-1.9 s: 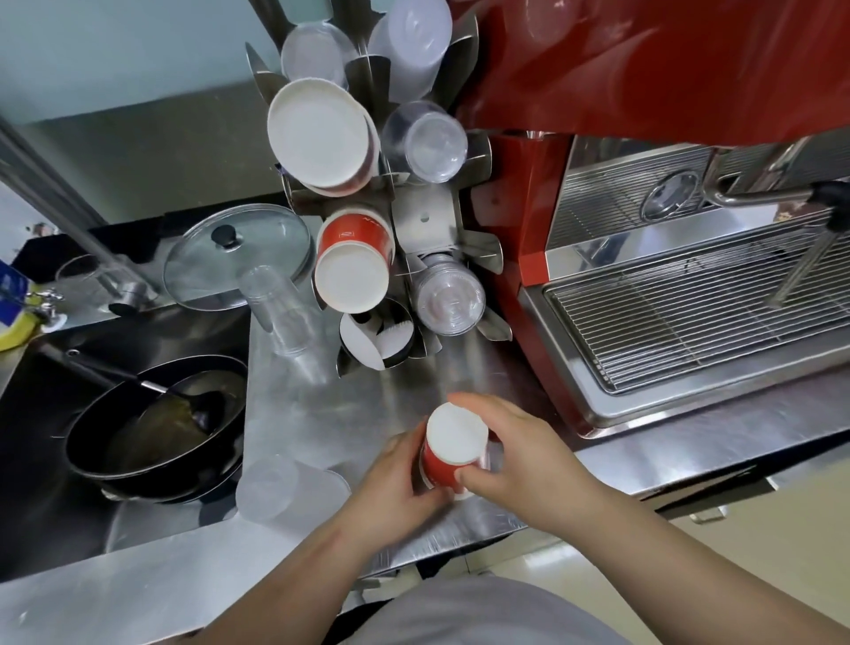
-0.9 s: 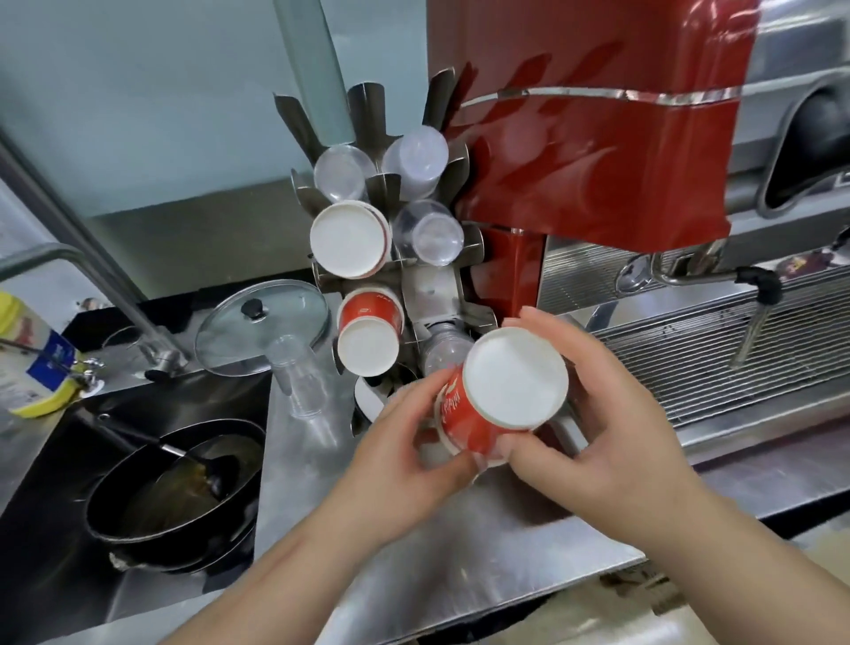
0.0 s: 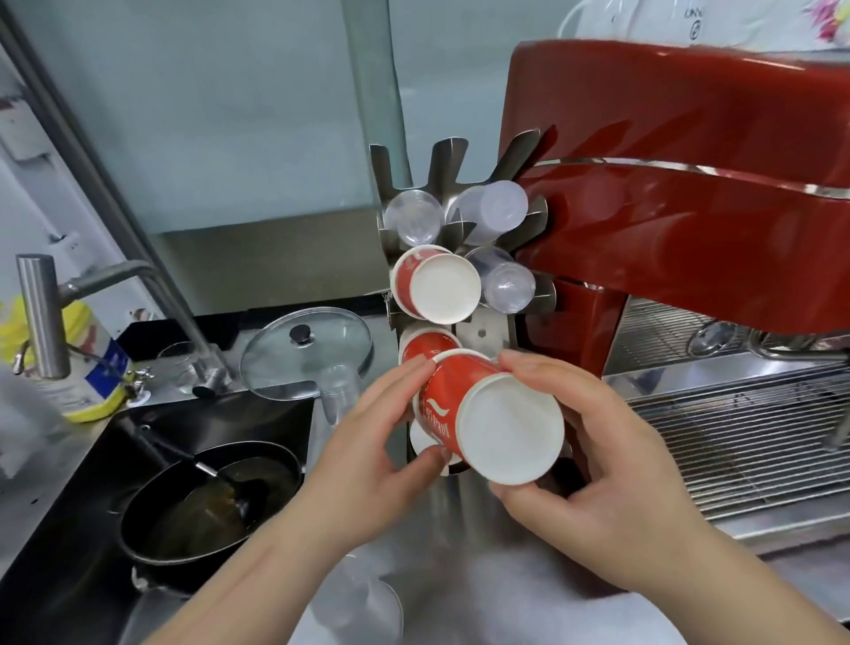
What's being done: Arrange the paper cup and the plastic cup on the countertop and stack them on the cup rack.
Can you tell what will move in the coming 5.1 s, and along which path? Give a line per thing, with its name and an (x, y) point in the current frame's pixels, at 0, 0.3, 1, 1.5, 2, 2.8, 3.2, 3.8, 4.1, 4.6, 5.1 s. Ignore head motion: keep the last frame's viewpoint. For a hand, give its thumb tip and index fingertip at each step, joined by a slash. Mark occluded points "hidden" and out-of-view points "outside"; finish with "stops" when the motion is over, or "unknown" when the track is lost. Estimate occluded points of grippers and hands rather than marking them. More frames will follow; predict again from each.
red paper cup: (486, 415) (485, 407) (458, 407) (450, 394) (446, 395) (440, 381) (440, 380) (432, 379) (413, 362) stops
left hand: (445, 447)/(436, 357) (437, 441)/(433, 353) (425, 433)/(419, 357) (429, 424)/(418, 348) (427, 426)/(415, 356) (429, 417)/(415, 350) (422, 416)/(414, 347) (396, 414)/(412, 363) (321, 472)/(355, 433) (278, 403)/(284, 404) (322, 425)/(329, 387)
right hand: (495, 470)/(513, 359) (485, 459)/(516, 342) (460, 450)/(472, 358) (453, 432)/(459, 355) (451, 440)/(453, 372) (443, 420)/(446, 354) (450, 422)/(445, 352) (454, 418)/(451, 387) (354, 459)/(343, 422) (292, 399)/(313, 377) (316, 400)/(330, 357)

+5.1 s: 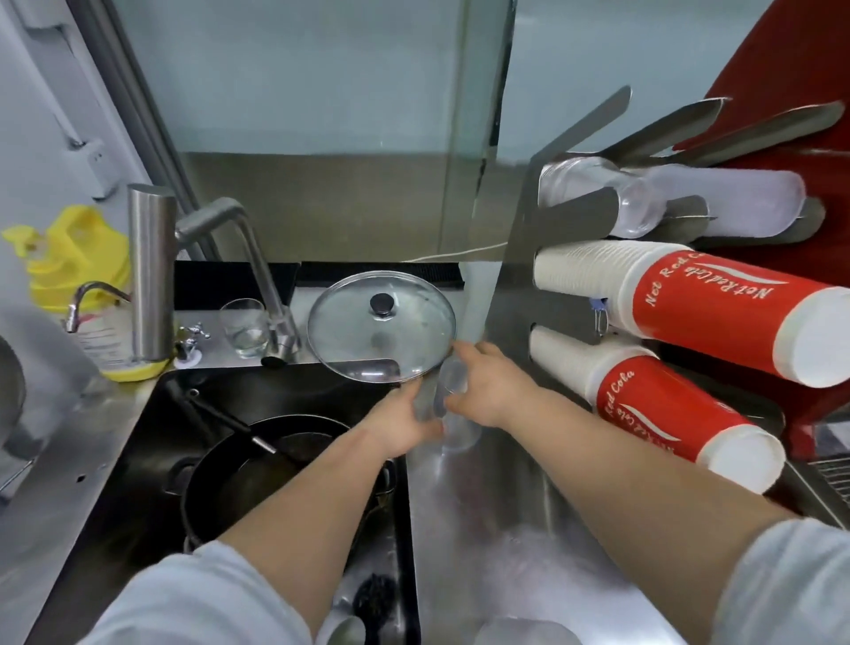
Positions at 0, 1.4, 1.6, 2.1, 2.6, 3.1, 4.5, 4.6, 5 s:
clear plastic cup: (453, 400) (475, 453) (473, 449) (461, 308) outside outside outside outside (830, 295)
left hand: (445, 430)/(444, 381) (465, 478)/(449, 412) (462, 490)/(444, 408) (454, 367)/(434, 272) (680, 81)/outside outside outside/(836, 256) (846, 289)/outside (833, 285)/(835, 265)
right hand: (445, 402)/(453, 348) (493, 500)/(493, 436) (488, 479)/(496, 407) (473, 333)/(495, 232) outside outside outside (844, 320)/outside (791, 324)/outside

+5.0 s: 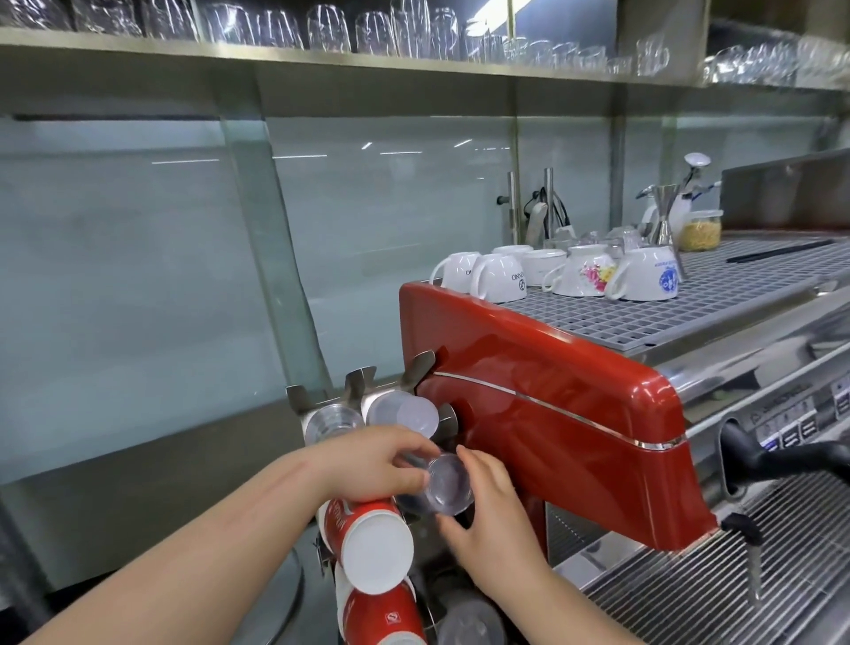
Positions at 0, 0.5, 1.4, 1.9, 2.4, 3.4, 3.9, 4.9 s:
frosted plastic cup: outside outside outside outside outside outside outside (240, 619)
left hand: (426, 482)/(442, 459) (432, 486)/(439, 467) (412, 489)/(421, 473) (331, 486)/(348, 452) outside outside outside outside/(221, 546)
right hand: (437, 510)/(454, 444) (436, 508)/(452, 445) (437, 502)/(449, 481) (384, 459)/(399, 450) outside/(199, 628) outside outside outside/(222, 560)

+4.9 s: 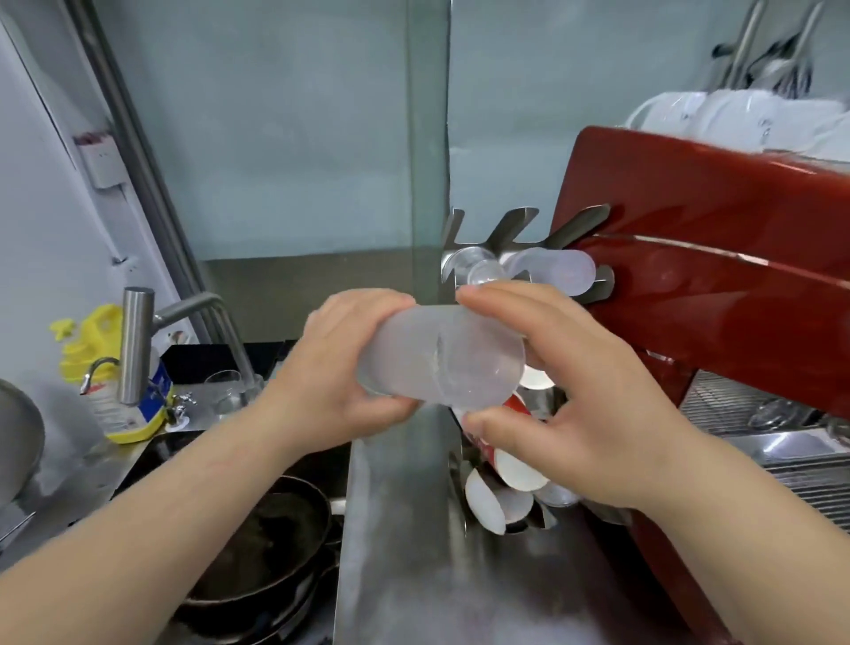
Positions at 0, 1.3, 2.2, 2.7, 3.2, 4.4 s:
frosted plastic cup: (442, 355) (629, 233) (610, 230) (606, 228) (594, 235) (560, 252)
left hand: (422, 395)/(417, 306) (574, 262)/(611, 209) (571, 263)/(596, 217) (568, 260)/(590, 215) (555, 269)/(580, 227) (537, 288)/(542, 259)
right hand: (468, 406)/(465, 288) (618, 274)/(649, 192) (593, 265)/(615, 196) (588, 266)/(609, 200) (574, 271)/(594, 210) (570, 290)/(569, 255)

